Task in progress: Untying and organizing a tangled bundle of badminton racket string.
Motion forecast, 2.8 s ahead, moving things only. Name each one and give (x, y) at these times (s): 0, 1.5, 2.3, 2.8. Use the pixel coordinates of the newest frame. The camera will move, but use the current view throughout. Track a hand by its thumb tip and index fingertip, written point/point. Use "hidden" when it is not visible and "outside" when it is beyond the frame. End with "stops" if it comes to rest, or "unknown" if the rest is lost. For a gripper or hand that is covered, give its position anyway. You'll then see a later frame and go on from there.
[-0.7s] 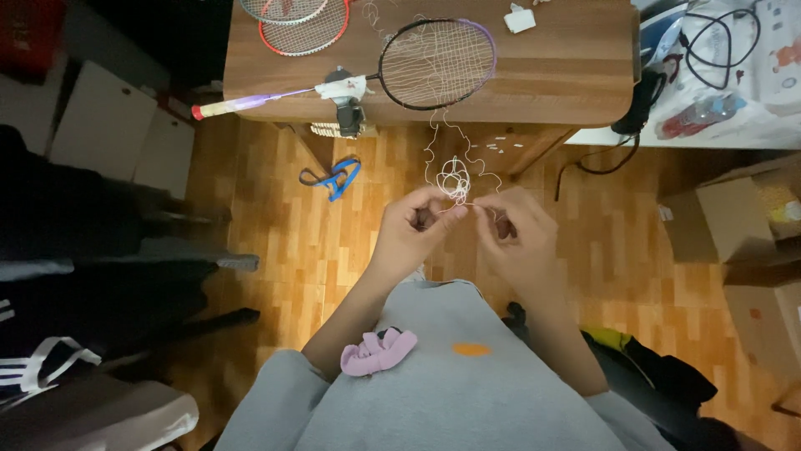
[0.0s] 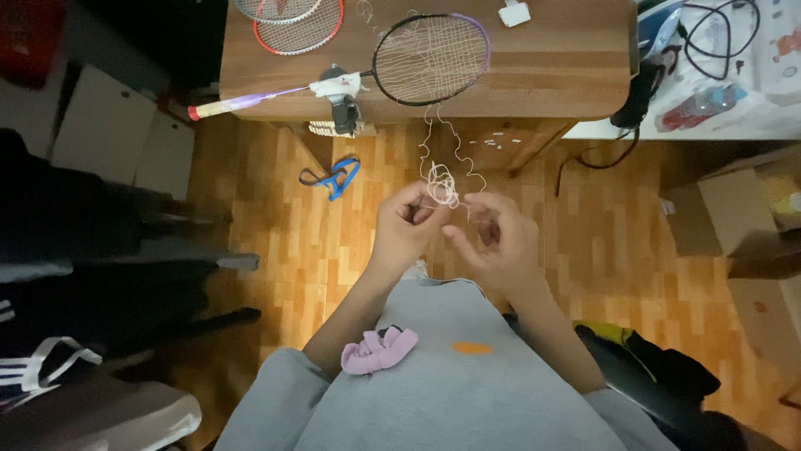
tangled white string bundle: (442, 187) (426, 171) (433, 147) (421, 153)
left hand: (455, 208)/(452, 197) (419, 196)/(432, 185) (433, 161)/(433, 154) (428, 169)/(424, 163)
right hand: (450, 223)/(469, 197) (447, 179)/(442, 172) (454, 151)/(454, 152) (436, 157)/(432, 136)

